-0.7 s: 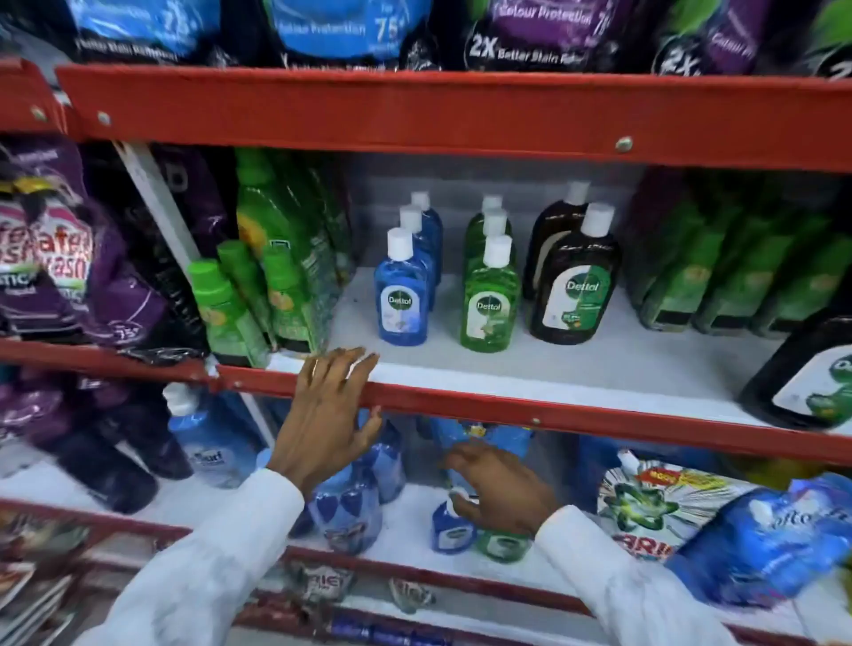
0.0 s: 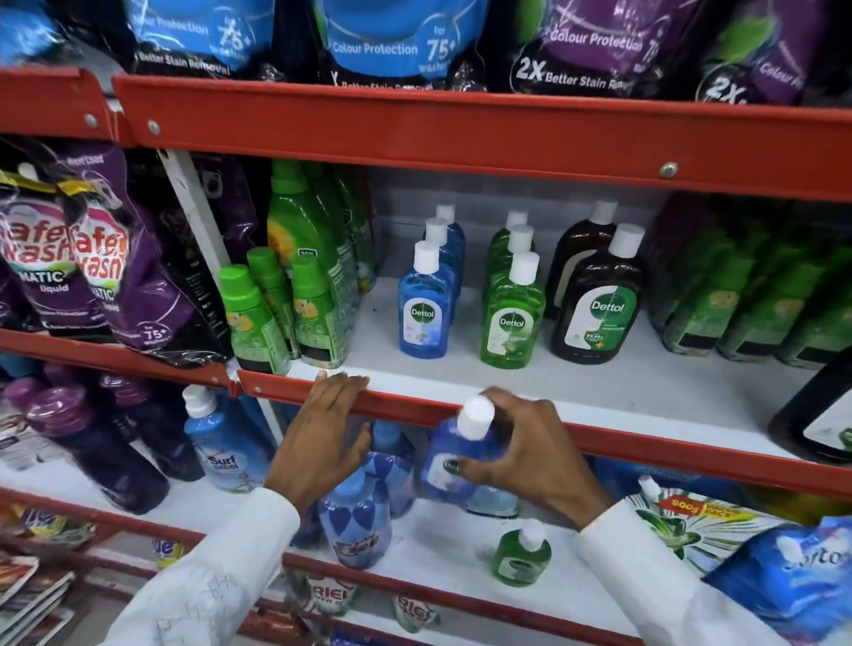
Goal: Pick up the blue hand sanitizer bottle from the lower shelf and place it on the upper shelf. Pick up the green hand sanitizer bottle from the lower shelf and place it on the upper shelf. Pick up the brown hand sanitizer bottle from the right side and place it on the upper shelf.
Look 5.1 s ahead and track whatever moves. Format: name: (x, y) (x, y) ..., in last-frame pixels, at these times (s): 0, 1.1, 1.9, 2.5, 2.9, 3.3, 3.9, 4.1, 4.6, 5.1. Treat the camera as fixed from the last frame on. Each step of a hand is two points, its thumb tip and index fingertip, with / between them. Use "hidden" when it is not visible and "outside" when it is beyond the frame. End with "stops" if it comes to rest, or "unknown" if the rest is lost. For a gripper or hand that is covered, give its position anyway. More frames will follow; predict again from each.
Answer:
blue Dettol bottle: (459, 457) (413, 339) stops
green Dettol bottle: (522, 555) (522, 555) (531, 540) (524, 353) (512, 354) stops
large brown Dettol bottle: (825, 406) (825, 406) (825, 406) (825, 406) (825, 406) (825, 406) (831, 386) (709, 365) (627, 359) (614, 357)
left hand: (370, 429)/(366, 381) (417, 447)/(422, 398) (461, 455)/(475, 400) (456, 450)/(476, 402) (466, 453)/(477, 402) (560, 472)/(570, 424) (554, 470)/(556, 422) (539, 469)/(542, 421) (544, 470)/(547, 422) (593, 402)/(577, 365)
right hand: (458, 468)/(467, 421) (481, 368)/(488, 323) (533, 556)/(531, 514) (519, 349)/(527, 303) (508, 350)/(513, 289) (698, 385)/(802, 347) (765, 387)/outside (655, 375)/(782, 351) (574, 372)/(682, 342) (627, 408)/(635, 375)

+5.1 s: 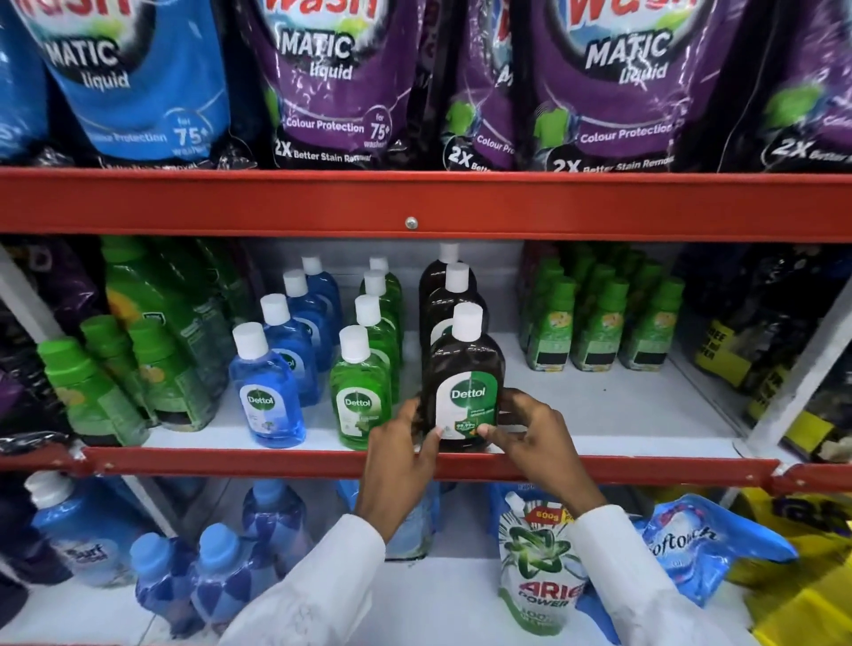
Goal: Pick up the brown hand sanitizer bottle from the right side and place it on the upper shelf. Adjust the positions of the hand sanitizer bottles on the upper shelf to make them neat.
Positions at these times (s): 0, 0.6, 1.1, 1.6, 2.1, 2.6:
left hand: (440, 429)/(426, 395) (435, 425)/(423, 392) (371, 429)/(381, 412) (348, 424)/(344, 397) (351, 422)/(348, 394) (244, 422)/(218, 387)
right hand: (478, 429)/(486, 396) (477, 430)/(488, 397) (502, 418)/(522, 402) (388, 424)/(389, 396) (389, 428)/(396, 399) (293, 430)/(305, 397)

